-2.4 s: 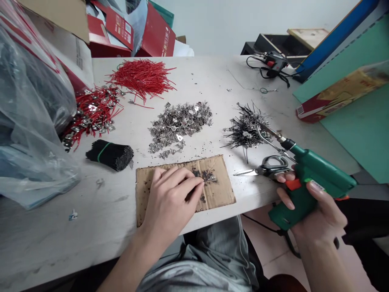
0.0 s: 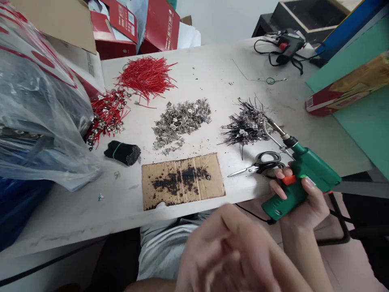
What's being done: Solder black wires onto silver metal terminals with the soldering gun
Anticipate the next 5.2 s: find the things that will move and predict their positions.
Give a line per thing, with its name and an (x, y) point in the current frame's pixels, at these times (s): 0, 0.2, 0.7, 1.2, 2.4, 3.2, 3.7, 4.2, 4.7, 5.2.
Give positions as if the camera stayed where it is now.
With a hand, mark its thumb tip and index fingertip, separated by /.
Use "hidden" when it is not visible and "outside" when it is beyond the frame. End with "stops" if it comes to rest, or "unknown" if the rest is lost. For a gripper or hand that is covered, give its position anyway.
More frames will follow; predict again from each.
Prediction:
green soldering gun: (306, 172) (306, 172) (303, 175) (304, 176) (302, 176) (307, 179) (262, 170) (255, 182) (253, 185) (250, 184)
small silver metal terminal: hidden hidden hidden hidden hidden (201, 145) (226, 181) (216, 190) (217, 188) (217, 186)
left hand: outside/(264, 252) (212, 183)/(217, 177) (227, 148)/(230, 152) (190, 136)/(190, 131) (188, 136)/(189, 137) (198, 145)/(196, 143) (225, 189)/(224, 185) (212, 194)/(215, 188) (211, 194)/(217, 195) (209, 197)/(219, 199)
right hand: (304, 182)/(293, 168) (305, 179)/(293, 166) (303, 177)/(293, 169) (300, 177)/(290, 171) (300, 176)/(289, 171) (297, 182)/(291, 172) (233, 183)/(232, 174) (221, 197)/(225, 181) (221, 193)/(233, 176) (222, 193)/(236, 175)

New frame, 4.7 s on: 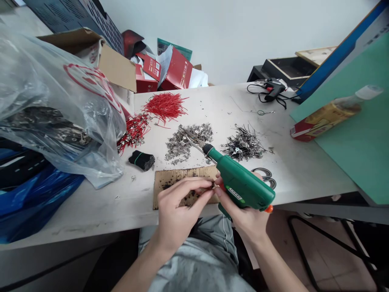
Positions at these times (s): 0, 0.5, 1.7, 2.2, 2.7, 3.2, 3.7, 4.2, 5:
green soldering gun: (239, 183) (237, 183) (203, 125) (211, 124) (212, 126) (211, 128) (212, 129) (211, 129) (215, 123)
small silver metal terminal: (214, 185) (214, 184) (186, 123) (194, 132) (196, 134) (195, 135) (194, 136) (191, 136) (185, 141)
left hand: (209, 190)/(213, 188) (208, 192)/(214, 190) (183, 131)/(188, 126) (193, 135)/(193, 134) (195, 138)/(194, 137) (192, 139)/(192, 137) (192, 139)/(192, 140) (190, 138)/(190, 139) (182, 143)/(182, 139)
right hand: (217, 190)/(225, 176) (218, 190)/(227, 176) (188, 127)/(194, 122) (198, 131)/(198, 128) (199, 133)/(197, 131) (198, 136)/(198, 131) (198, 135)/(198, 131) (198, 134)/(200, 132) (203, 127)/(203, 124)

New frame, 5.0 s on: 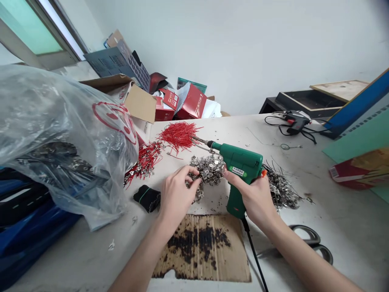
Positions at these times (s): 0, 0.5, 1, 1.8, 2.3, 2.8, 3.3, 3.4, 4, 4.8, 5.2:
green soldering gun: (240, 165) (235, 169) (233, 171) (257, 158) (258, 157) (256, 156) (251, 160) (251, 159) (250, 159) (249, 161) (250, 163)
small silver metal terminal: (200, 178) (218, 176) (216, 179) (231, 221) (227, 230) stops
left hand: (197, 180)/(197, 176) (213, 183)/(218, 177) (211, 182)/(217, 180) (225, 221)/(230, 224) (222, 229)/(227, 232) (229, 216)/(232, 206) (211, 199)/(199, 191) (210, 199)/(198, 192) (203, 197)/(192, 189) (213, 189)/(208, 195) (156, 209)/(153, 200)
right hand: (225, 169)/(224, 163) (219, 175)/(217, 168) (218, 177)/(218, 172) (246, 156)/(247, 157) (247, 157)/(247, 159) (246, 156)/(246, 157) (240, 156)/(241, 157) (239, 157)/(241, 157) (238, 158)/(240, 158) (239, 158)/(240, 158) (238, 161)/(241, 158)

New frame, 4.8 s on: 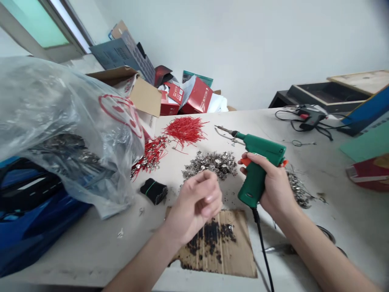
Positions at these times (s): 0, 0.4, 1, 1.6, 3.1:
short black wire: hidden hidden hidden (201, 191) (231, 210)
left hand: (223, 183)/(217, 189) (163, 201)/(160, 192) (161, 196)/(163, 197) (200, 191)/(202, 191) (227, 214)/(230, 213)
right hand: (249, 153)/(250, 153) (247, 156)/(251, 153) (248, 156)/(250, 153) (248, 156)/(247, 154) (242, 164)/(241, 155)

